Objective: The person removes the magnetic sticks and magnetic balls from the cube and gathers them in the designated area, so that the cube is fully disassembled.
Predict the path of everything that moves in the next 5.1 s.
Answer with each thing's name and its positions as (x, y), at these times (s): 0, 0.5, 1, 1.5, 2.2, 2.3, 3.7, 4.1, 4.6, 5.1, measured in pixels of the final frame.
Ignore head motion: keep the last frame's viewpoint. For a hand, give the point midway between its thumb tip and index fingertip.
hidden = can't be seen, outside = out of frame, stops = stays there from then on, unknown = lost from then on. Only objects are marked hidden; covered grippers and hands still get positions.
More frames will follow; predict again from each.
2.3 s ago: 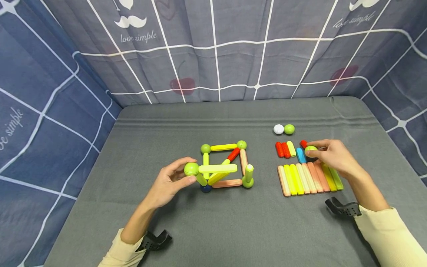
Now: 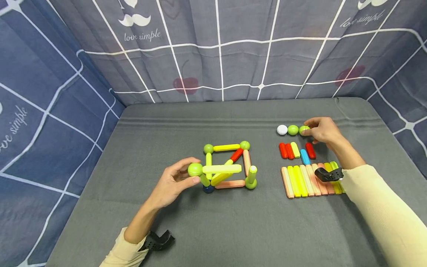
long light green magnetic stick: (252, 175) (252, 175) (252, 175) (251, 174) (260, 167) (263, 167) (351, 174) (347, 177) stops
right hand: (305, 128) (306, 127) (278, 143) (248, 183) (258, 181) (261, 181) (349, 167) (346, 167) (348, 166) (288, 168)

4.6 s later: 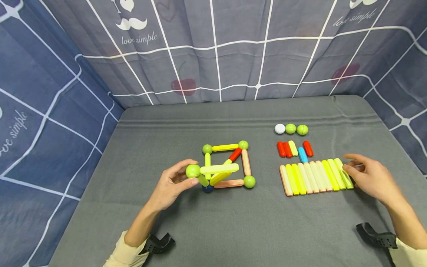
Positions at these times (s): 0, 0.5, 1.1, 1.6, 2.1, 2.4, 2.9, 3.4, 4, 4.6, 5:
long light green magnetic stick: (220, 169) (220, 169) (225, 172) (234, 166) (255, 164) (263, 165) (272, 170) (293, 172) (334, 170) (353, 170) (349, 172)
right hand: (345, 162) (285, 165) (230, 177) (238, 170) (259, 167) (267, 163) (276, 164) (298, 164) (336, 159) (352, 157) (350, 161)

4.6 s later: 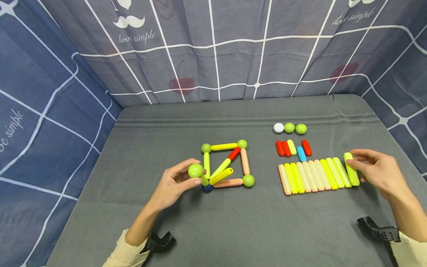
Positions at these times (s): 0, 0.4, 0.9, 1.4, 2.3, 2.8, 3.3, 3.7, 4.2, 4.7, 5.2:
long yellow magnetic stick: (222, 176) (222, 176) (222, 176) (222, 176) (221, 176) (224, 178) (228, 176) (246, 169) (278, 173) (306, 177) (334, 173)
right hand: (350, 156) (349, 160) (347, 161) (323, 158) (225, 176) (231, 177) (234, 177) (254, 168) (287, 162) (308, 166) (337, 161)

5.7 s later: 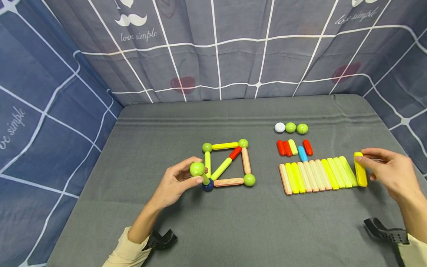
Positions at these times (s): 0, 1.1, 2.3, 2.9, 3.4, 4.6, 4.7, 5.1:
green magnetic ball: (197, 169) (198, 169) (202, 171) (201, 170) (207, 171) (300, 134) (309, 129) (318, 125)
left hand: (201, 174) (201, 173) (206, 180) stops
right hand: (361, 154) (356, 157) (242, 171) (195, 173) (202, 171) (300, 131) (309, 126) (318, 121)

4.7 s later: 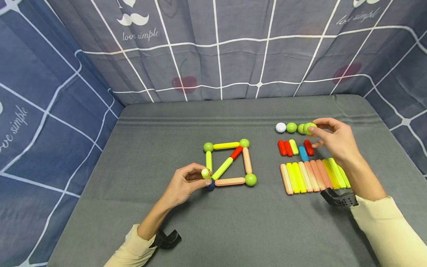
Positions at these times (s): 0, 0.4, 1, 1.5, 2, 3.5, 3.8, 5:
green magnetic ball: (310, 129) (319, 125) (315, 130) (314, 129) hidden (315, 129) stops
long light green magnetic stick: (206, 174) (206, 174) (206, 174) (208, 173) (207, 174) (220, 175) (224, 175) (257, 167)
right hand: (311, 126) (320, 121) (316, 126) (319, 124) (293, 128) (223, 175) (227, 176) (263, 160)

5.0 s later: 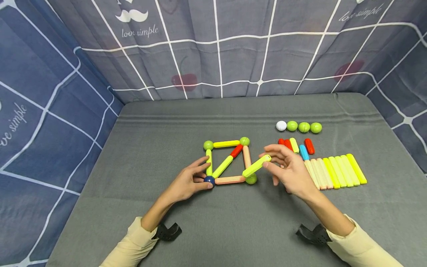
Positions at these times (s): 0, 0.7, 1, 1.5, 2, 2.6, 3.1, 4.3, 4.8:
long light green magnetic stick: (257, 166) (314, 171) (344, 171) (368, 167) (366, 168) (363, 168) (360, 164) stops
right hand: (263, 159) (318, 158) (343, 158) (368, 154) (368, 156) (364, 156) (324, 163) (244, 182) (245, 181)

